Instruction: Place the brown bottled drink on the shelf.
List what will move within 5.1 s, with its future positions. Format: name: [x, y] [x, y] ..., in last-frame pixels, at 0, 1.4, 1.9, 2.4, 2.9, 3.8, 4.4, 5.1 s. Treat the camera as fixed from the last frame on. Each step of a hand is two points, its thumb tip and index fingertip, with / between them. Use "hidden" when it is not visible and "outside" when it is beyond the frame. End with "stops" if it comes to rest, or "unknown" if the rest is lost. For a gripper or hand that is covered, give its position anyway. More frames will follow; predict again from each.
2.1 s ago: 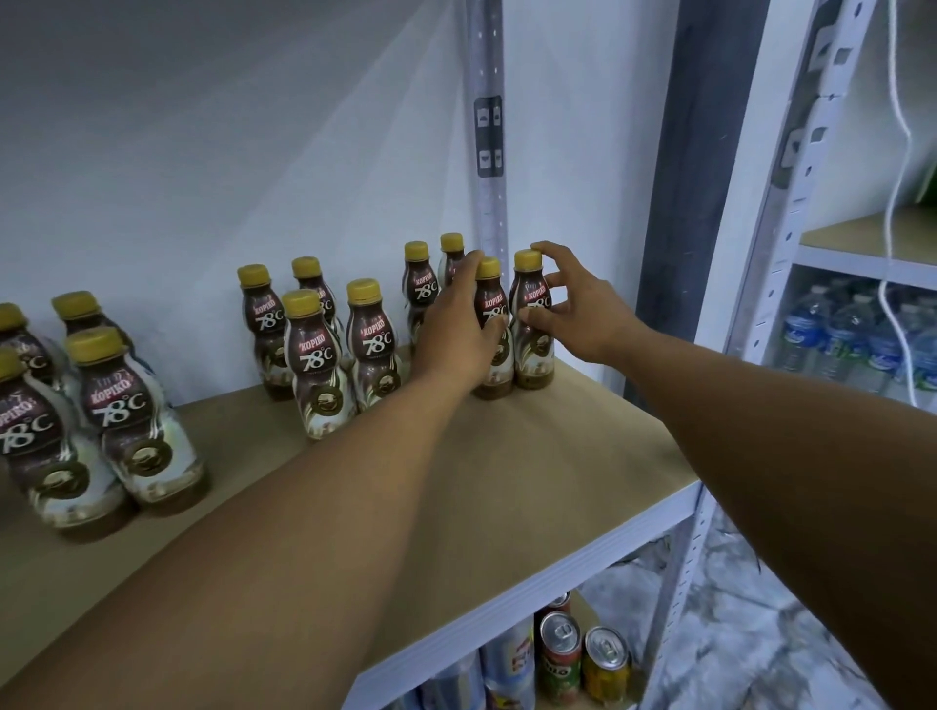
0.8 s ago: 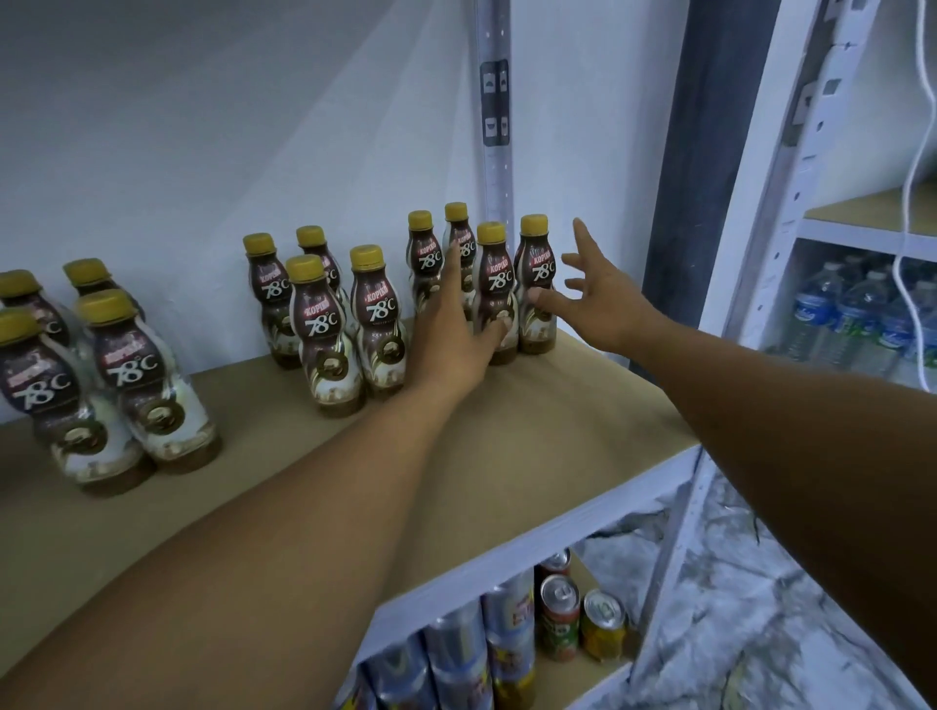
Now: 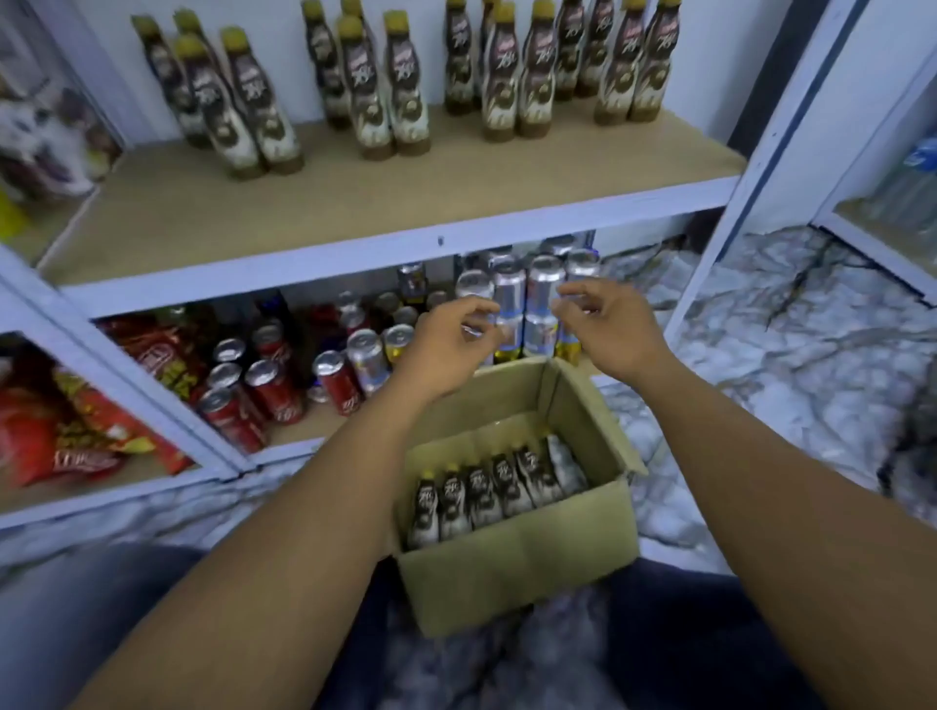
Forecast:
brown Kopiko coffee bottle: [425, 512] [427, 524] [428, 519] [416, 468] [285, 475] [184, 99] [233, 128] [227, 121]
brown Kopiko coffee bottle: [539, 477] [538, 478] [535, 477] [529, 453] [477, 444] [322, 71] [336, 100] [340, 98]
left hand: [508, 330]/[501, 316] [443, 460]/[434, 449] [450, 456]/[447, 444] [438, 388]/[436, 381] [348, 259]/[344, 250] outside [254, 29]/[252, 24] [262, 60]/[231, 31]
right hand: [553, 304]/[554, 293] [499, 435]/[499, 421] [497, 439]/[500, 435] [493, 395]/[496, 398] [430, 278]/[432, 293] outside/[298, 10] [318, 41]/[314, 48] [327, 96]/[345, 67]

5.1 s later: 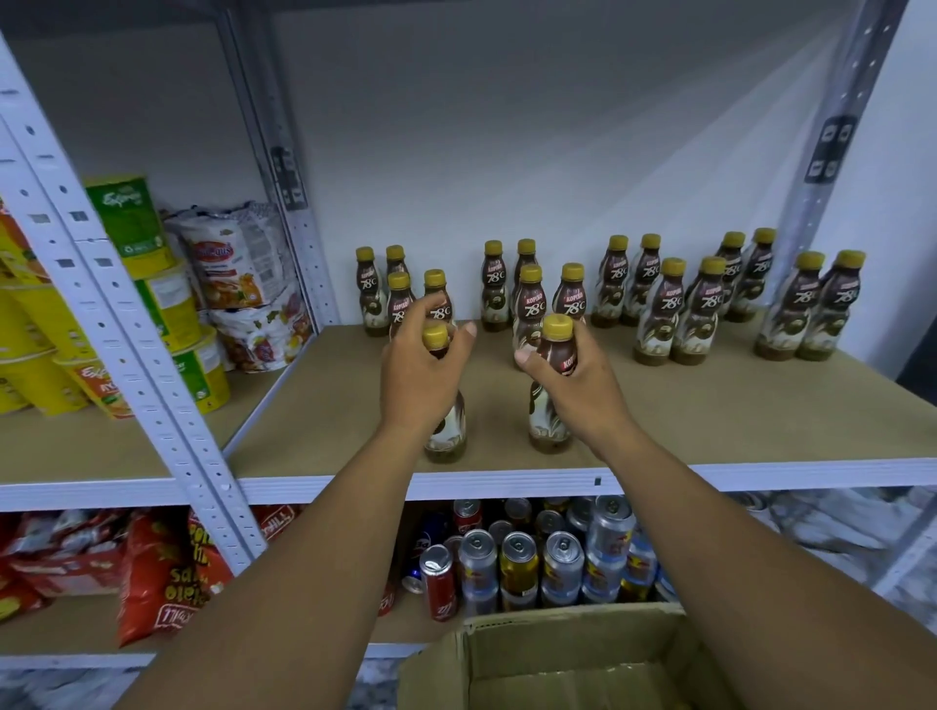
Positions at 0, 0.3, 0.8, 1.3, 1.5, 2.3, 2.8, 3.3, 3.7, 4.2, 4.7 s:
brown Kopiko coffee bottle: [444, 395] [438, 395] [441, 388] [442, 385] [443, 385] [445, 386] [469, 388] [470, 391] [453, 389] [381, 390] [386, 385]
brown Kopiko coffee bottle: [552, 386] [554, 385] [553, 384] [553, 383] [548, 384] [546, 384] [519, 387] [518, 388] [501, 387] [427, 387] [431, 382]
left hand: [469, 321]/[448, 296] [462, 389]/[424, 345] [465, 428]/[430, 383] [463, 436]/[433, 388] [463, 436]/[433, 386] [463, 430]/[426, 369] [485, 431]/[444, 368] [481, 392]/[457, 309] [457, 391]/[444, 315] [378, 394]/[357, 320] [379, 386]/[354, 320]
right hand: [519, 352]/[536, 325] [535, 403]/[564, 353] [541, 422]/[566, 373] [541, 428]/[564, 373] [533, 428]/[564, 375] [536, 428]/[565, 367] [510, 434]/[536, 373] [503, 396]/[526, 311] [488, 394]/[503, 315] [409, 394]/[417, 317] [411, 393]/[425, 313]

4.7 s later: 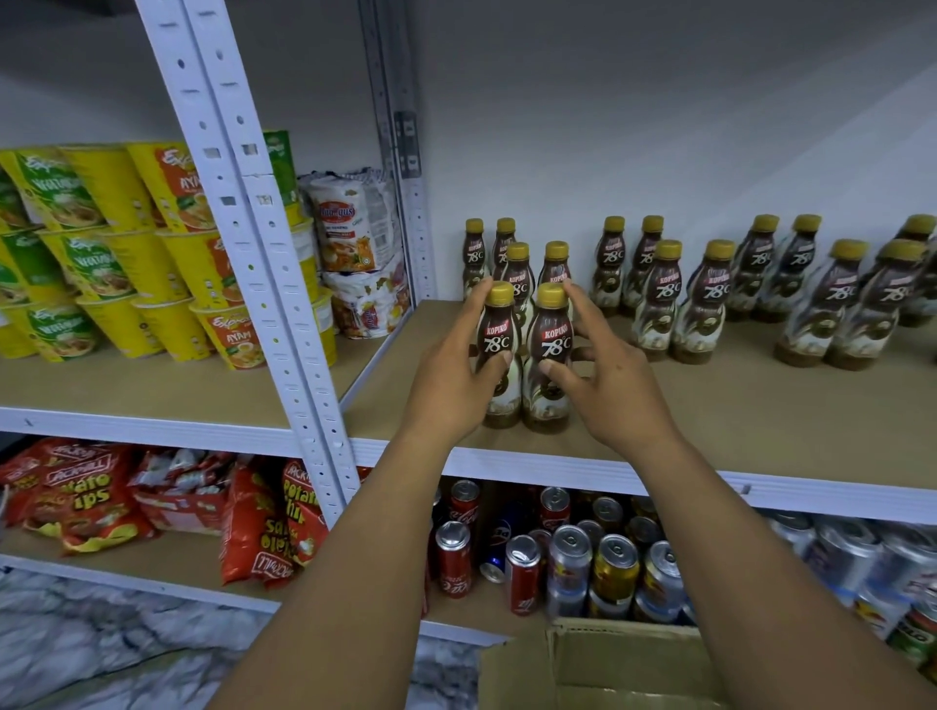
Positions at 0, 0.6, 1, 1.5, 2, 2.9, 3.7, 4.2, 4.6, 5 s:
left hand: [505, 357]/[486, 283] [503, 356]/[486, 281] [501, 358]/[484, 282] [511, 360]/[466, 279] [524, 418]/[519, 405] outside outside outside/[633, 704] outside/[635, 704] outside/[641, 708]
right hand: [540, 367]/[568, 279] [542, 363]/[572, 277] [540, 363]/[570, 278] [544, 367]/[584, 282] [609, 424]/[617, 387] outside outside outside outside/[663, 709] outside

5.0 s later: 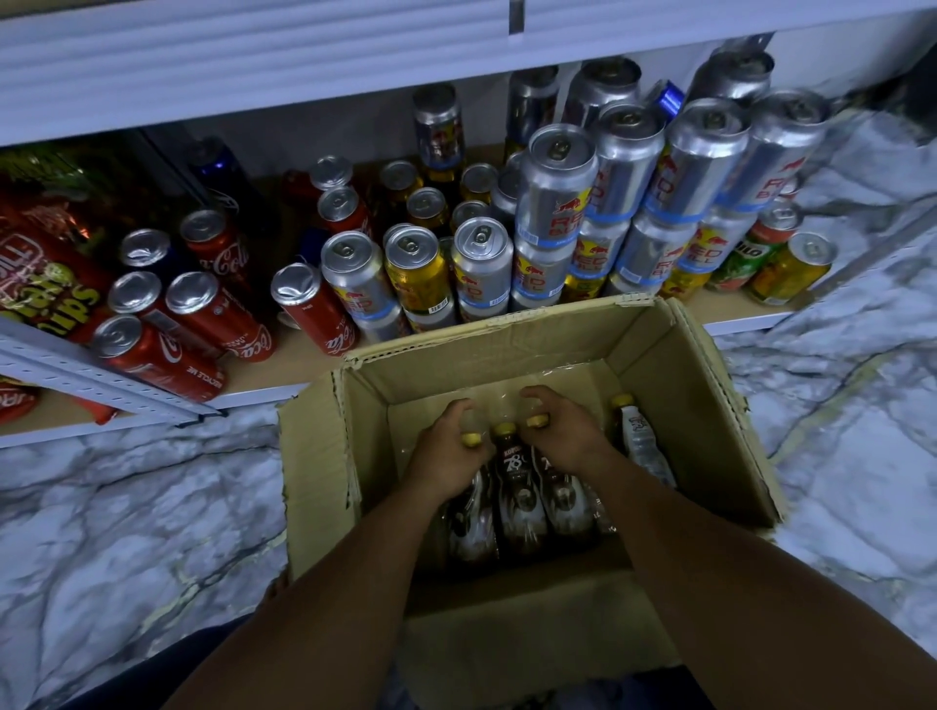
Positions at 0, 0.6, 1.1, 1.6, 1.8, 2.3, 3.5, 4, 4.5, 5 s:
brown Kopiko coffee bottle: [471, 505] [473, 512] outside hidden hidden hidden hidden hidden hidden hidden
brown Kopiko coffee bottle: [561, 486] [562, 502] outside hidden hidden hidden hidden hidden hidden hidden
left hand: [486, 444]/[477, 399] [499, 433]/[487, 419] [459, 388]/[439, 333] unknown
right hand: [527, 428]/[518, 391] [530, 421]/[525, 397] [544, 406]/[545, 366] unknown

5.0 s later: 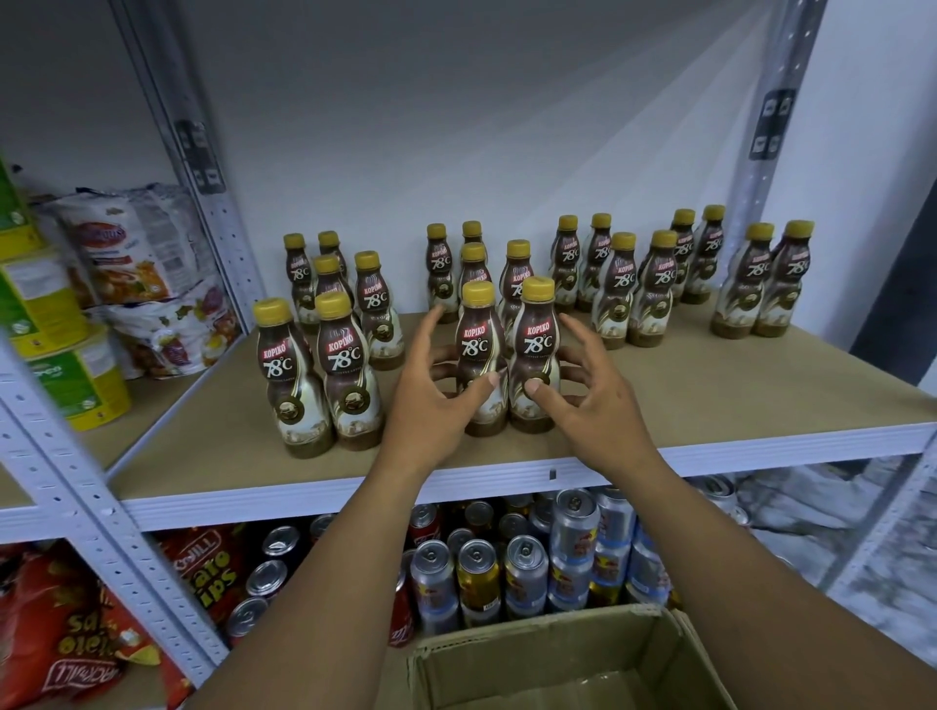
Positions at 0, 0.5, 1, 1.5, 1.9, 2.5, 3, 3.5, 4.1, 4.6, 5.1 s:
brown Kopiko coffee bottle: [480, 360] [476, 359] [474, 359] [471, 355] [477, 356] [483, 358] [483, 358] [485, 359] [497, 355] stops
brown Kopiko coffee bottle: [534, 356] [535, 358] [535, 356] [535, 355] [534, 355] [535, 354] [536, 354] [537, 354] [546, 348] [550, 349] [554, 350]
left hand: [493, 375]/[440, 304] [485, 378]/[436, 309] [501, 386]/[432, 309] [487, 393]/[420, 312] [486, 396]/[429, 317] [495, 402]/[440, 317] [499, 380]/[444, 293] [501, 370]/[461, 275] [511, 368]/[472, 278] stops
right hand: [528, 382]/[562, 314] [530, 383]/[562, 314] [527, 383]/[565, 312] [525, 390]/[561, 316] [529, 393]/[562, 315] [529, 392]/[561, 316] [534, 371]/[574, 295] [534, 374]/[555, 296] [545, 370]/[568, 291] [550, 368]/[572, 290] [557, 370]/[580, 294]

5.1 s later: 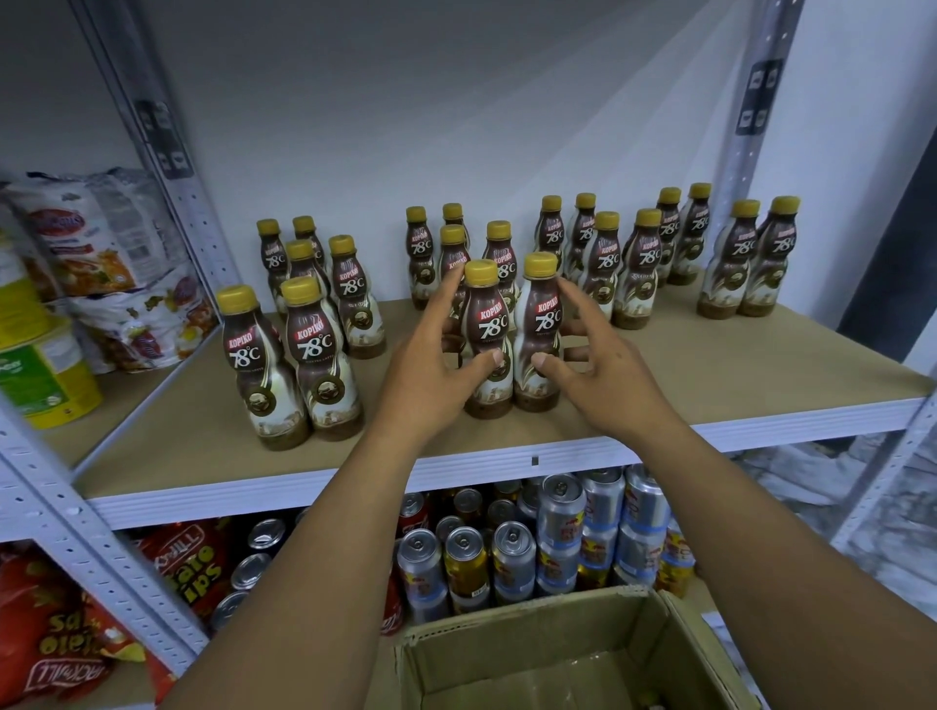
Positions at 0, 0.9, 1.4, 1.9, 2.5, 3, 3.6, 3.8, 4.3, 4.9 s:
brown Kopiko coffee bottle: hidden outside outside outside outside outside outside outside [891, 558] [716, 327]
brown Kopiko coffee bottle: hidden outside outside outside outside outside outside outside outside [823, 320]
left hand: [497, 354]/[455, 261] [515, 491]/[486, 421] [563, 703]/[557, 662] outside/[550, 690] outside/[537, 678] outside/[553, 668] [652, 634]/[606, 553] [735, 577]/[688, 499] [791, 315]/[799, 337] [694, 258]/[699, 257]
right hand: [538, 354]/[560, 275] [623, 519]/[622, 465] [652, 709]/[646, 658] outside/[611, 671] [623, 708]/[616, 685] [630, 702]/[619, 674] [723, 646]/[717, 603] [816, 607]/[824, 571] [854, 342]/[857, 322] [732, 255]/[729, 246]

